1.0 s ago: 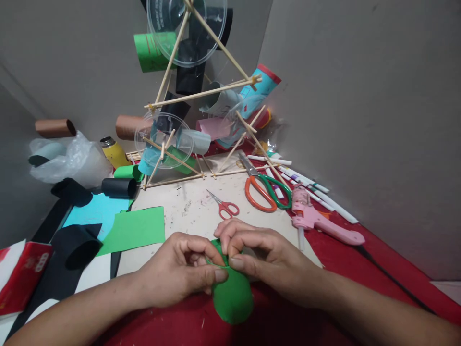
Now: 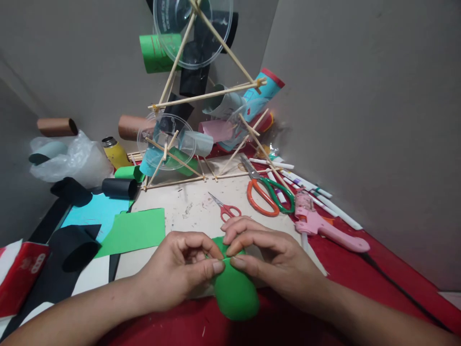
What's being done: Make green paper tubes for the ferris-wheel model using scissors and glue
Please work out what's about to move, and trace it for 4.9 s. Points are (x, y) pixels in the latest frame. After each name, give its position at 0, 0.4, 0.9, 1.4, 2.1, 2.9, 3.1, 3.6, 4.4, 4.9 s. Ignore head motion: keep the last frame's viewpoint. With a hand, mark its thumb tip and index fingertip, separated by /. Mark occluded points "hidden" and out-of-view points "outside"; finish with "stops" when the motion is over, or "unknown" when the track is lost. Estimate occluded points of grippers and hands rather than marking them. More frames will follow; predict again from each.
green paper tube: (234, 285) (229, 284) (232, 282) (233, 280) (229, 277) (227, 280) (228, 278) (229, 285) (230, 288) (230, 281)
left hand: (232, 264)/(222, 271) (230, 263)/(222, 267) (229, 262)/(224, 272) (227, 263)/(227, 274) (227, 251)/(224, 265) (221, 247)/(212, 259) (228, 261)/(220, 262) (233, 267)/(221, 279) (224, 257)/(212, 265) (232, 269)/(222, 282)
right hand: (229, 257)/(231, 267) (228, 254)/(236, 267) (228, 255)/(237, 268) (228, 255)/(236, 269) (229, 252)/(235, 268) (232, 249)/(237, 265) (229, 251)/(234, 269) (230, 269)/(231, 272) (234, 257)/(236, 266) (231, 266)/(236, 278)

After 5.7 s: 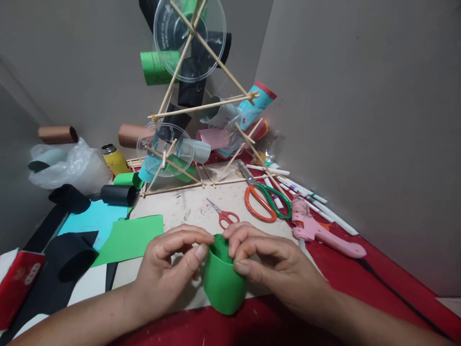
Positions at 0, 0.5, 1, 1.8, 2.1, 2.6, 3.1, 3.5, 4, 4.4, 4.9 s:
green paper tube: (224, 278) (227, 282) (235, 293) (237, 299) (235, 299) (231, 293) (228, 292) (229, 297) (227, 298) (227, 307) (221, 270)
left hand: (206, 249)/(217, 247) (220, 267)/(221, 275) (228, 277)/(224, 288) (227, 281)/(219, 287) (225, 276)/(216, 285) (225, 272)/(220, 283) (231, 276)/(223, 281) (224, 272)/(214, 280) (229, 279)/(218, 291) (222, 274)/(209, 288) (205, 230)/(208, 223)
right hand: (234, 265)/(239, 279) (234, 262)/(236, 273) (233, 271)/(237, 287) (239, 262)/(232, 275) (232, 270)/(237, 281) (230, 274)/(232, 285) (231, 267)/(237, 285) (237, 254)/(232, 271) (229, 276)/(236, 288) (236, 262)/(231, 279) (238, 247)/(239, 263)

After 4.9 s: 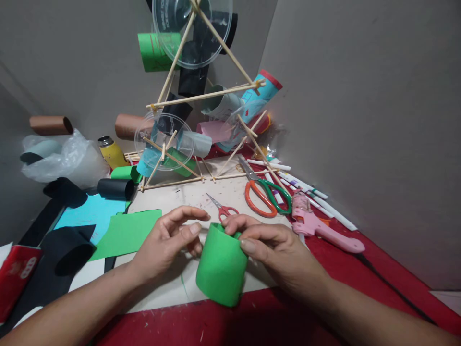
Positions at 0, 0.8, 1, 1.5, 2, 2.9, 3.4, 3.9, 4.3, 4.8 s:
green paper tube: (222, 265) (222, 257) (222, 257) (231, 273) (232, 270) (225, 261) (213, 244) (215, 247) (216, 250) (215, 232)
left hand: (205, 225)/(208, 218) (237, 296)/(230, 230) (234, 297)/(228, 231) (234, 319)/(243, 251) (235, 318)/(240, 247) (232, 302)/(235, 241) (213, 271)/(223, 236) (218, 284)/(225, 237) (215, 285)/(229, 241) (211, 259)/(214, 213)
right hand: (240, 242)/(240, 258) (239, 253)/(224, 245) (249, 225)/(238, 222) (229, 241)/(227, 249) (235, 241)/(230, 251) (242, 226)/(228, 221) (269, 314)/(246, 295) (294, 330)/(282, 336) (260, 265)/(246, 236) (233, 239)/(236, 246)

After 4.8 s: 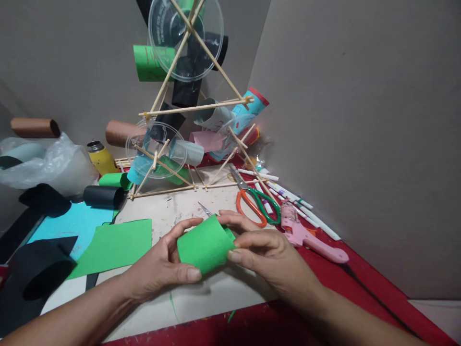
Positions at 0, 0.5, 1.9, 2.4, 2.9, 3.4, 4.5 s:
green paper tube: (206, 246) (203, 240) (203, 236) (204, 236) (204, 236) (206, 238) (206, 269)
left hand: (201, 277)/(206, 225) (188, 237)/(203, 228) (185, 226)/(203, 231) (193, 232)/(203, 230) (194, 233)/(204, 234) (197, 242)/(200, 227) (218, 340)/(203, 226)
right hand: (224, 254)/(228, 261) (225, 244)/(228, 252) (227, 237)/(228, 241) (233, 226)/(224, 234) (238, 232)/(225, 222) (224, 236)/(226, 251) (222, 285)/(216, 293)

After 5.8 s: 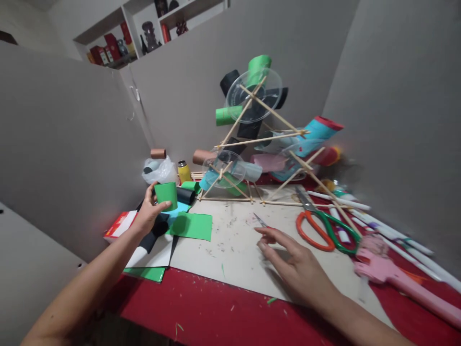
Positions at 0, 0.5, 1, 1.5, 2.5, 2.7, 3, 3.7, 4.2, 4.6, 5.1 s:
green paper tube: (166, 196) (247, 211) (282, 200) (287, 204) stops
green paper tube: (190, 187) (190, 187) (190, 187) (190, 187) (190, 187) (195, 184) (195, 185) (216, 214) (243, 238) (259, 222) (259, 223)
green paper sheet with a cutout: (192, 226) (192, 226) (192, 226) (192, 226) (192, 226) (192, 226) (192, 226) (192, 226) (192, 226) (199, 222) (201, 223)
left hand: (171, 201)/(158, 182) (257, 220)/(240, 187) (288, 206)/(278, 184) (255, 204)/(247, 176) (184, 187)/(182, 182) (196, 182)/(194, 178) (194, 180)/(190, 176) (207, 210)/(202, 213) (237, 225)/(228, 230) (208, 230)/(206, 209) (212, 239)/(208, 217)
right hand: (260, 240)/(253, 231) (247, 266)/(243, 273) (246, 267)/(245, 272) (247, 267)/(250, 280) unknown

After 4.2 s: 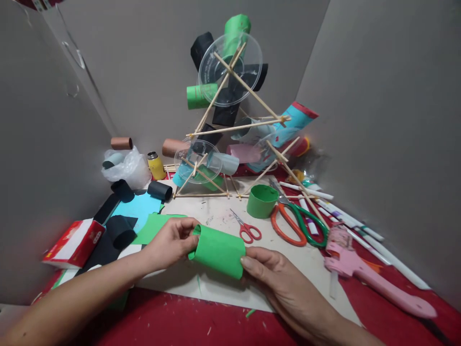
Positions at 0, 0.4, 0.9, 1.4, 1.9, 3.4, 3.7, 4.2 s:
green paper tube: (218, 252) (235, 230) (237, 233) (242, 232) (235, 239) (221, 299) (223, 293) (226, 291)
green paper sheet with a cutout: (156, 229) (169, 231) (172, 230) (170, 229) (200, 254) (189, 242) stops
left hand: (211, 240)/(201, 244) (180, 240)/(177, 212) (184, 248)/(181, 220) (186, 242)/(182, 246) (202, 243)/(204, 230) (223, 306)/(234, 265) (222, 297)/(228, 281) (223, 295)/(226, 297)
right hand: (238, 256)/(237, 271) (258, 237)/(252, 235) (259, 240)/(252, 239) (259, 248)/(258, 253) (249, 267)/(246, 273) (233, 295)/(235, 297) (230, 293)/(227, 296) (231, 290)/(233, 302)

